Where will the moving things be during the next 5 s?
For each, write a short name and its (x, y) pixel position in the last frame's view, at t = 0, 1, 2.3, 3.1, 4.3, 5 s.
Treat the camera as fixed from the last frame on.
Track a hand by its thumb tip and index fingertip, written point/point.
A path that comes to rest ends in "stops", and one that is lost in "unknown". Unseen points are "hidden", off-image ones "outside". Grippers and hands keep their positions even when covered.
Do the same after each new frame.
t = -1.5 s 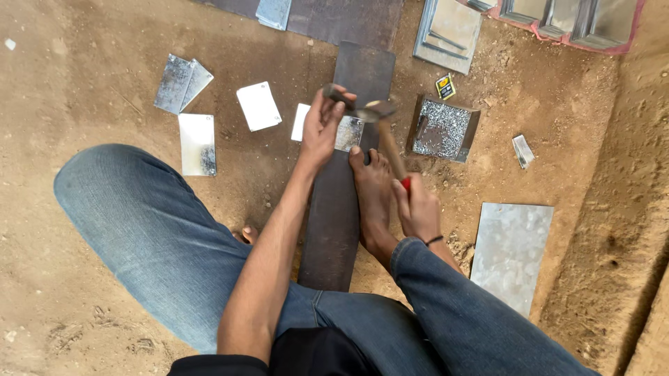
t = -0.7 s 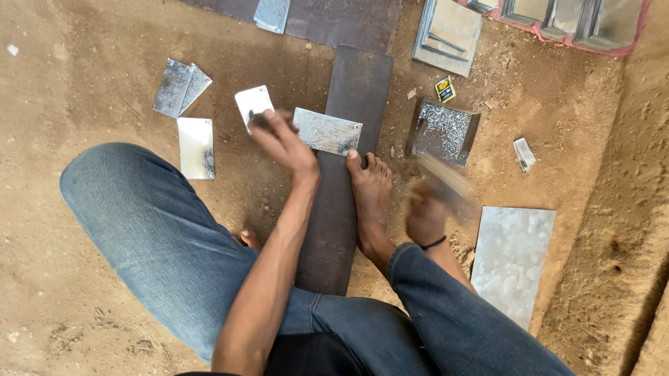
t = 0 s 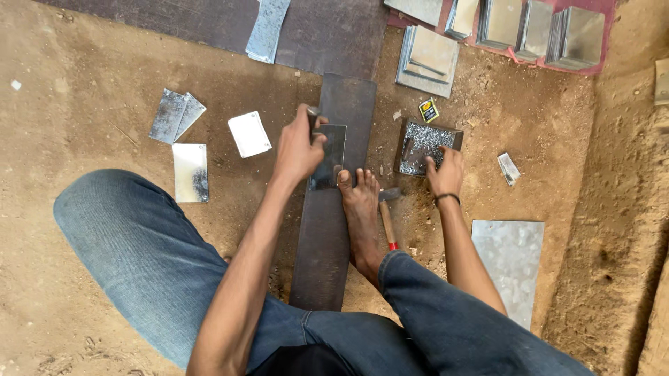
hammer with red-tipped wooden handle: (387, 219) (387, 219) hidden (377, 173) (516, 187) (437, 191)
dark steel punch: (313, 121) (276, 146) (282, 127) (344, 137) (308, 120) (342, 137)
rectangular shiny metal plate: (328, 157) (322, 174) stops
left hand: (321, 135)/(310, 115) (302, 157)/(287, 153) (303, 130)/(296, 127) (340, 144)/(342, 127) (314, 126)/(314, 115) (338, 145)/(339, 128)
right hand: (418, 150)/(442, 139) (339, 152)/(344, 147) (348, 182)/(360, 187) (382, 198)/(386, 202) (456, 225)/(440, 211) (412, 206)/(408, 211)

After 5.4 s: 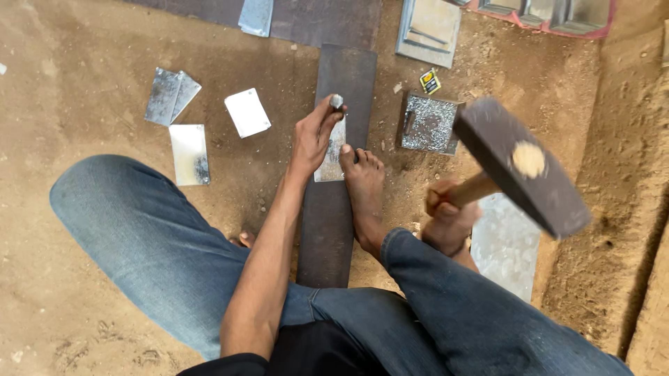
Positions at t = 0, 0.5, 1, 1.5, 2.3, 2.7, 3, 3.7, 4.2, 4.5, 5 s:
hammer with red-tipped wooden handle: (483, 184) (566, 240) (382, 222) stops
dark steel punch: (337, 103) (298, 93) (296, 128) (154, 141) (175, 144) (143, 94) (97, 23) (166, 100) (193, 80) (198, 77) (206, 90)
rectangular shiny metal plate: (331, 149) (331, 149) (326, 149) (186, 157) (190, 144) (202, 149) stops
left hand: (335, 115)/(335, 97) (297, 99)/(298, 87) (318, 130)/(301, 130) (173, 136)/(158, 136) (216, 149)/(176, 146) (182, 78)/(155, 90) (149, 4)/(122, 28) (187, 89)/(171, 100) (211, 69)/(199, 80) (215, 67)/(204, 77) (223, 77)/(212, 88)
right hand: (404, 183)/(406, 182) (463, 185)/(449, 169) (355, 152)/(338, 162) (341, 153)/(352, 148) (340, 149)/(360, 145) (345, 152)/(345, 153) (441, 143)/(460, 120) (426, 62)/(437, 5) (423, 58)/(440, 5) (425, 54)/(446, 2) (428, 53)/(450, 1)

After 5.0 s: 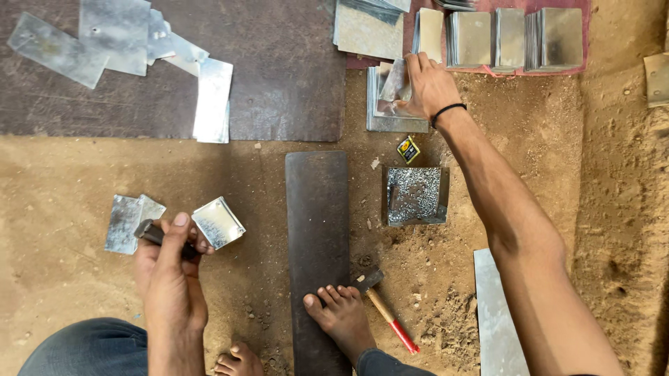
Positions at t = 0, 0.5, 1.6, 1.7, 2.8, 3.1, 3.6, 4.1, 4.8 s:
dark steel punch: (163, 239) (176, 253) (246, 227) (255, 229) (194, 242) (202, 241) (219, 239) (203, 248) (205, 249)
stack of square metal sheets: (396, 85) (393, 101) (303, 165) (303, 165) (305, 184) (291, 191) (291, 191) (307, 186) (318, 178)
thin bunch of square metal sheets: hidden hidden (333, 184) (318, 210) (248, 225) (257, 229) (274, 227) (257, 227) (257, 225)
left hand: (180, 219)/(170, 232) (196, 232)/(188, 253) (282, 219)/(261, 223) (290, 224)/(269, 220) (249, 230)/(223, 221) (257, 233)/(237, 221) (276, 236)/(261, 220) (257, 235)/(235, 222) (257, 235)/(231, 225)
right hand: (400, 109)/(414, 57) (396, 107)/(410, 97) (330, 186)/(341, 156) (326, 200)/(332, 180) (333, 197)/(348, 148) (342, 191)/(351, 167) (334, 186)/(356, 156) (337, 206)/(354, 157) (363, 168)/(372, 155)

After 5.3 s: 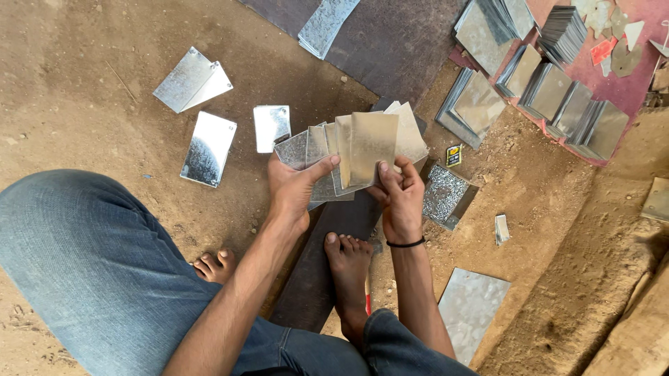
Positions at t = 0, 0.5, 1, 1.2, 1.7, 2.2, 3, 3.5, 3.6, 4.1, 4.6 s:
dark steel punch: (281, 140) (311, 147) (353, 182) (349, 185) (345, 180) (345, 163) (351, 186) (353, 167) (359, 165) (346, 170) (332, 158)
thin bunch of square metal sheets: (345, 154) (376, 178) (386, 192) (389, 191) (385, 189) (390, 184) (383, 194) (413, 183) (410, 193) (383, 193) (375, 181)
left hand: (337, 162)/(315, 140) (366, 184)/(326, 141) (357, 180)/(364, 160) (355, 177)/(363, 164) (352, 173)/(360, 163) (361, 169)/(353, 162) (350, 180)/(368, 169) (379, 175)/(367, 163) (373, 175)/(368, 164) (356, 176)/(361, 166) (357, 173)/(337, 165)
right hand: (385, 166)/(387, 158) (403, 194)/(408, 180) (394, 202)/(399, 190) (399, 199)/(402, 190) (395, 197)/(399, 191) (382, 197)/(397, 186) (395, 193)/(392, 184) (394, 191)/(406, 176) (396, 193)/(412, 179) (386, 198)/(392, 192) (375, 197)/(378, 190)

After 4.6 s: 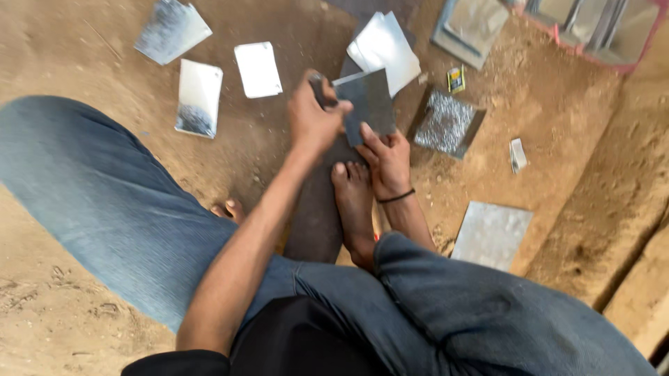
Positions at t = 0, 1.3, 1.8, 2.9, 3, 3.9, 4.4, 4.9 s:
hammer with red-tipped wooden handle: (377, 225) (377, 225) (377, 225) (411, 206) (444, 206) (395, 169) (403, 184) (376, 175)
dark steel punch: (320, 91) (277, 115) (282, 115) (350, 113) (350, 112) (359, 121) (361, 114) (337, 81)
thin bunch of square metal sheets: (366, 106) (323, 140) (328, 137) (332, 132) stops
left hand: (348, 104)/(325, 97) (307, 133)/(287, 122) (311, 130)/(294, 118) (350, 123)/(358, 101) (349, 123)/(356, 104) (353, 127)/(362, 109) (355, 122)/(359, 103) (344, 83)/(349, 68)
right hand: (372, 132)/(375, 125) (364, 139)/(365, 132) (355, 140)/(356, 136) (394, 206)/(392, 208) (425, 222)/(421, 221) (411, 197)/(408, 202) (421, 197)/(413, 207) (391, 191)/(397, 196)

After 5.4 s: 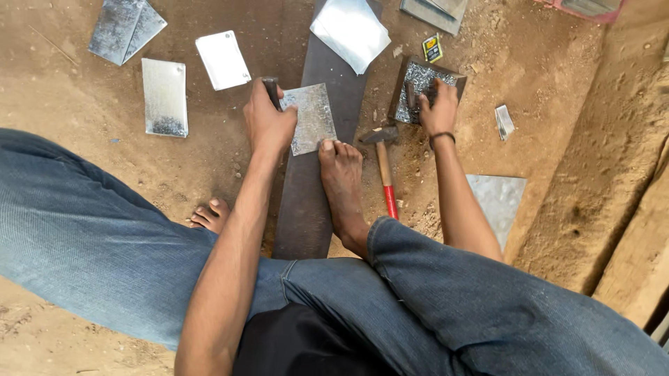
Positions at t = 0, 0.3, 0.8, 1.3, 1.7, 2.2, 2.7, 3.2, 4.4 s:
hammer with red-tipped wooden handle: (385, 170) (385, 170) (385, 170) (385, 170) (389, 160) (392, 154) (381, 132) (382, 132) (531, 150)
dark steel punch: (273, 93) (262, 99) (275, 89) (270, 86) (251, 73) (330, 85) (334, 86) (336, 91) (325, 93)
left hand: (295, 105)/(272, 96) (286, 107)/(267, 101) (287, 103)/(279, 98) (288, 105)/(275, 102) (292, 83)/(271, 77) (333, 97)/(337, 79) (331, 97)/(336, 78) (333, 100)/(337, 80) (325, 99)/(331, 81)
right hand: (420, 89)/(436, 70) (415, 85)/(420, 86) (337, 109)/(338, 100) (335, 114)/(338, 107) (356, 116)/(359, 109) (392, 172)/(394, 179) (399, 173)/(397, 177) (401, 176)/(400, 176) (448, 176)/(435, 167)

